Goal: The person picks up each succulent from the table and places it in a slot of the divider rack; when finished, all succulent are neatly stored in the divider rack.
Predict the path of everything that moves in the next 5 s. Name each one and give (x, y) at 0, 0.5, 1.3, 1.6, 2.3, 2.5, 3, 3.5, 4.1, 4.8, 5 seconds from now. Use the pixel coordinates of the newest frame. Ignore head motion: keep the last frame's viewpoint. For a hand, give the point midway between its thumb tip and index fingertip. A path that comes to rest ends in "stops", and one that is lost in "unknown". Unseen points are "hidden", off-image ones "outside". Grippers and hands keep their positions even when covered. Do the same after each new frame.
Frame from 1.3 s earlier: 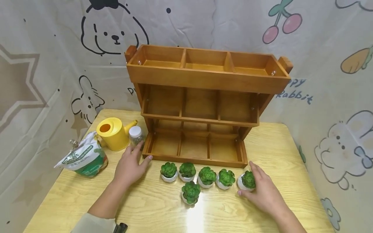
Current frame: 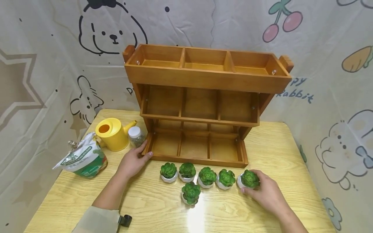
green succulent in white pot: (248, 181) (249, 177) (245, 163) (239, 160) (223, 154) (218, 151) (209, 145) (201, 143) (194, 133) (185, 121) (181, 118)
right hand: (243, 178) (243, 174) (241, 160) (236, 158) (220, 153) (216, 151) (206, 146) (199, 143) (192, 135) (183, 123) (179, 121)

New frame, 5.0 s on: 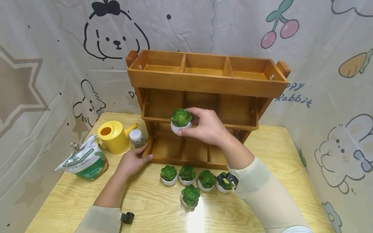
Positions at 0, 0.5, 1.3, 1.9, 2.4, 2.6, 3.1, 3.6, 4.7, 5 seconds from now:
green succulent in white pot: (181, 120) (175, 115) (167, 109) (166, 108) stops
right hand: (180, 123) (174, 118) (168, 109) (164, 109) (163, 110) (163, 109) (168, 107) (175, 109) (188, 125) (193, 129)

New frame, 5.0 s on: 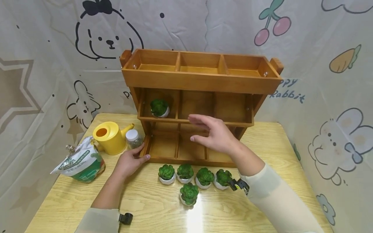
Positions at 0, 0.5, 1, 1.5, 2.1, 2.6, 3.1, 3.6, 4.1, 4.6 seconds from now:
right hand: (190, 127) (197, 135) (203, 143) (210, 152) (214, 164) (216, 172) (217, 177) (218, 178) stops

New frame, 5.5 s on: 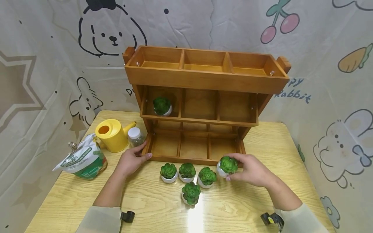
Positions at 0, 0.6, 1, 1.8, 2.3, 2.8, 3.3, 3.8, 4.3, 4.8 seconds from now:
green succulent in white pot: (227, 167) (226, 157) (224, 154) (218, 142) (215, 129) (213, 120) (209, 115) (205, 108) (202, 108) (199, 110)
right hand: (223, 167) (222, 158) (220, 154) (215, 143) (213, 131) (211, 122) (207, 116) (202, 110) (198, 110) (197, 110)

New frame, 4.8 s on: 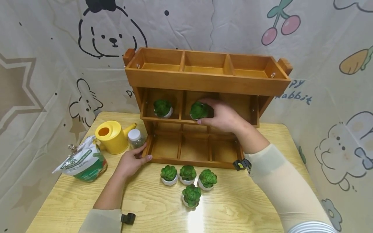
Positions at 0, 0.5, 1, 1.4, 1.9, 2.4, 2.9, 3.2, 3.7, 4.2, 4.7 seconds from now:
right hand: (198, 112) (197, 112) (199, 112) (201, 112) (207, 114) (210, 120) (214, 127) (216, 133) (217, 144) (214, 156) (211, 167)

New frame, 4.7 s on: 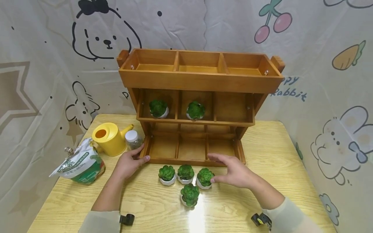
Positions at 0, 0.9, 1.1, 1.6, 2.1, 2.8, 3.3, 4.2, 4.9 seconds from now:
green succulent in white pot: (205, 179) (205, 179) (205, 178) (205, 178) (206, 178) (208, 175) (212, 171) (222, 158) (227, 146)
right hand: (208, 166) (203, 176) (202, 177) (201, 177) (202, 177) (205, 173) (208, 170) (217, 157) (222, 145)

